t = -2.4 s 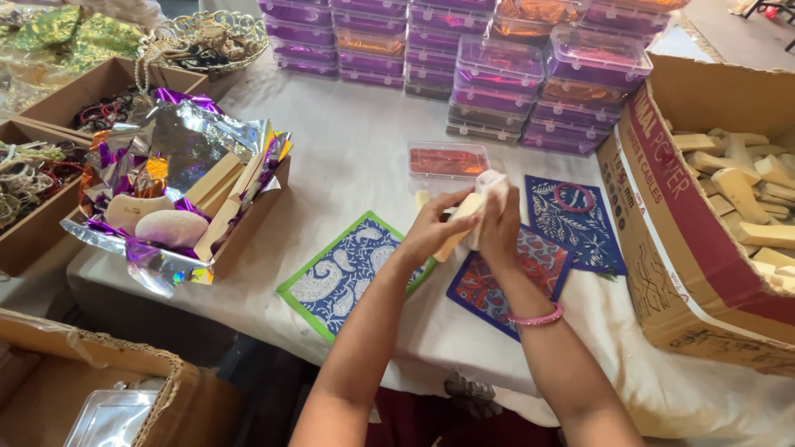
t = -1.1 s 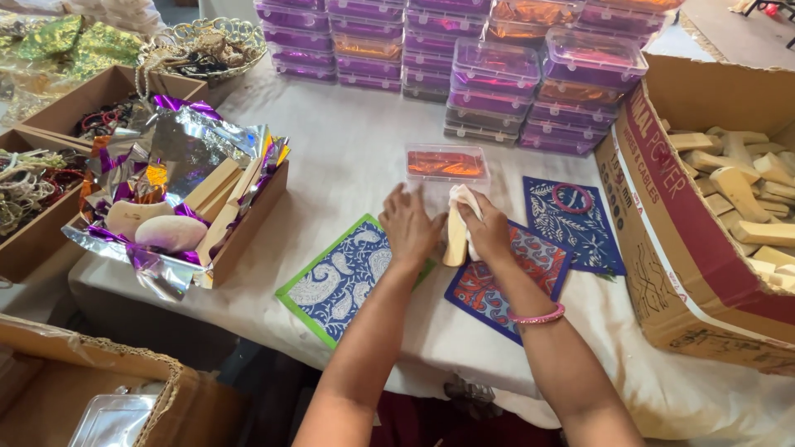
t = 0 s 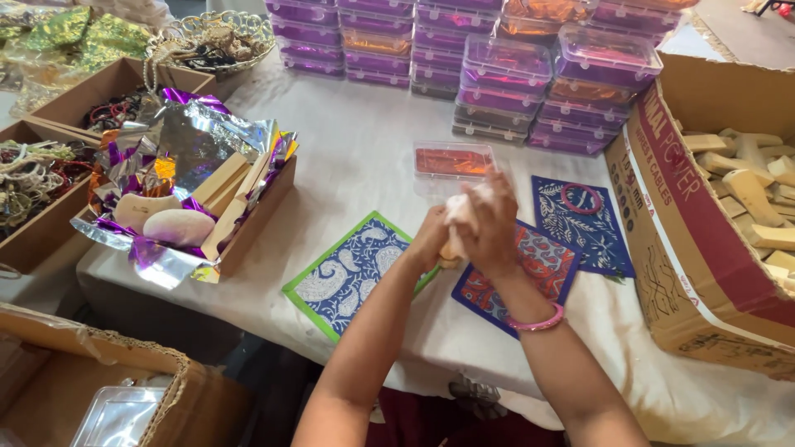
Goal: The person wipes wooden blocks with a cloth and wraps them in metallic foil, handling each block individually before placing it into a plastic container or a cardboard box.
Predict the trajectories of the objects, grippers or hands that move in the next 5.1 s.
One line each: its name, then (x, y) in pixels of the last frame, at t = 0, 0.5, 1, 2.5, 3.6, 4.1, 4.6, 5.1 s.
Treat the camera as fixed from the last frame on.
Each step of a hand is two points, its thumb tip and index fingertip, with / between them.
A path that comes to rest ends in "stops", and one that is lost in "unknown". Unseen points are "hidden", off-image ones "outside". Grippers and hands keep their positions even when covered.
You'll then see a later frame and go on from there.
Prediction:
white wiping cloth: (460, 214) (450, 215) (473, 207) (490, 205) (448, 233) (447, 231) (484, 228) (457, 236)
pale wooden block: (450, 252) (446, 256) (465, 245) (451, 263) (451, 263) (448, 264) (471, 218) (464, 215)
pale wooden block: hidden hidden (446, 255) (465, 236) (427, 197) (423, 197) (433, 209) (442, 214)
left hand: (461, 204)/(476, 205) (454, 205)/(462, 195) (451, 226)/(430, 206) (476, 220)/(482, 207) (418, 186)/(427, 180) (414, 183)/(424, 179) (425, 188)/(439, 192) (434, 190)/(455, 198)
right hand: (449, 223)/(459, 189) (440, 224)/(450, 191) (467, 211)/(472, 196) (486, 200)/(492, 185) (435, 242)/(457, 209) (436, 250)/(453, 214) (477, 209)/(477, 194) (455, 243)/(444, 225)

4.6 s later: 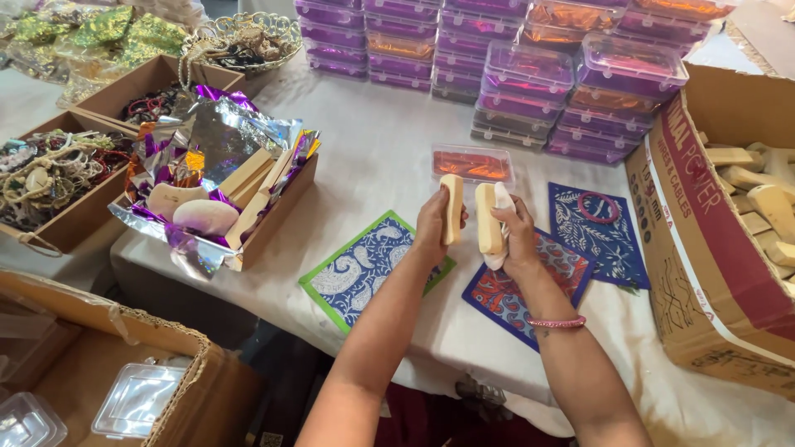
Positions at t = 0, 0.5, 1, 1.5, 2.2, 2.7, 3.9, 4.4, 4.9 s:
white wiping cloth: (501, 230) (474, 236) (489, 226) (484, 227) (467, 219) (504, 215) (476, 228) (486, 228) (492, 224)
pale wooden block: (488, 219) (481, 216) (475, 213) (469, 210) (475, 208) (479, 206) (475, 203) stops
pale wooden block: (451, 209) (460, 213) (463, 213) (455, 209) (452, 202) (473, 227) (458, 230) (459, 236) (467, 221)
left hand: (444, 187)/(458, 192) (453, 189)/(474, 198) (461, 191)/(475, 195) (447, 187)/(458, 188) (452, 194)/(445, 172) (465, 223)/(462, 191) (461, 217)/(455, 203) (457, 211)/(455, 199) (467, 233)/(459, 197)
right hand: (495, 210)/(496, 195) (471, 242)/(461, 225) (483, 217)/(490, 198) (473, 217)/(483, 204) (449, 224)/(464, 190) (505, 219)/(493, 199) (470, 237)/(470, 220) (471, 241)/(480, 219) (495, 225)/(486, 212)

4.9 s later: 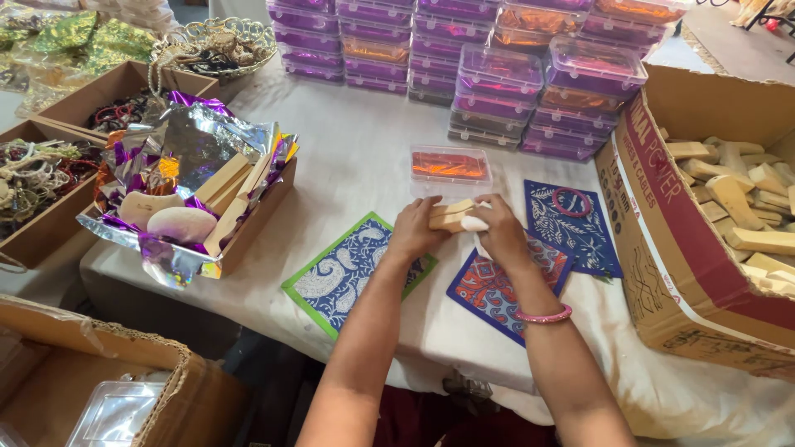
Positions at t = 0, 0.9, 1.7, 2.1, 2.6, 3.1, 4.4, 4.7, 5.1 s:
white wiping cloth: (475, 225) (460, 220) (489, 199) (489, 210) (489, 200) (478, 201) (474, 214) (455, 238) (487, 235)
pale wooden block: (455, 210) hidden (467, 221) (467, 220) (471, 217) hidden (445, 207) hidden hidden
pale wooden block: (450, 222) hidden (467, 232) (467, 231) (475, 228) (459, 240) (433, 210) (454, 196) (469, 232)
left hand: (450, 235)/(441, 200) (461, 250)/(440, 176) (473, 247)/(454, 188) (466, 247)/(448, 180) (474, 230)/(461, 188) (464, 217)/(476, 217) (428, 189)/(423, 179) (442, 196)/(460, 191) (472, 209)/(481, 194)
right hand: (477, 225)/(468, 213) (460, 225)/(465, 207) (495, 212)/(499, 186) (486, 212)/(492, 197) (487, 203)/(489, 197) (474, 212)/(483, 196) (468, 212)/(476, 198) (448, 220)/(446, 198) (498, 198)/(503, 196)

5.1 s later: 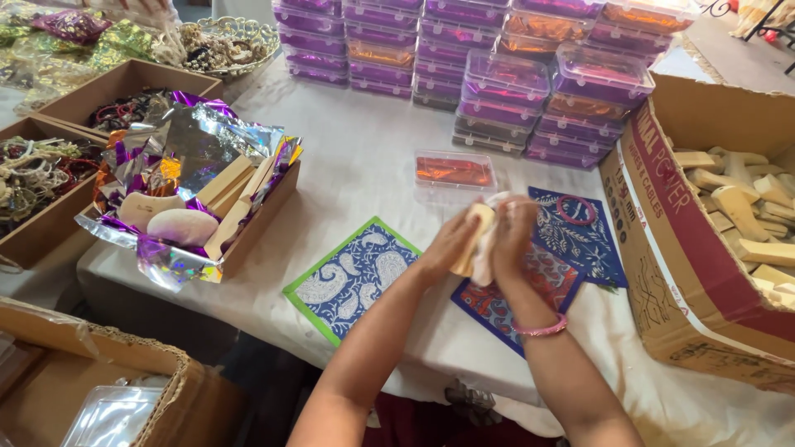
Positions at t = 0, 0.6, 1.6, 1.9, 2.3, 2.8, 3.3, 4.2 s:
white wiping cloth: (489, 242) (491, 241) (483, 231) (483, 224) (490, 232) (493, 234) (497, 232) (498, 225)
pale wooden block: (471, 238) (484, 220) (463, 237) (465, 237) (469, 237) (470, 237) (472, 237) (477, 234)
left hand: (475, 216)/(484, 200) (486, 227)/(484, 195) (469, 252)/(456, 228) (460, 247)/(448, 220) (472, 253)/(450, 228) (474, 253)/(452, 226) (476, 254)/(454, 209) (469, 229)/(476, 223)
right hand: (501, 205)/(506, 203) (507, 199)/(488, 199) (472, 216)/(476, 204) (450, 226)/(451, 208) (497, 205)/(496, 200) (495, 211)/(494, 195) (500, 207)/(502, 199) (516, 196)/(505, 191)

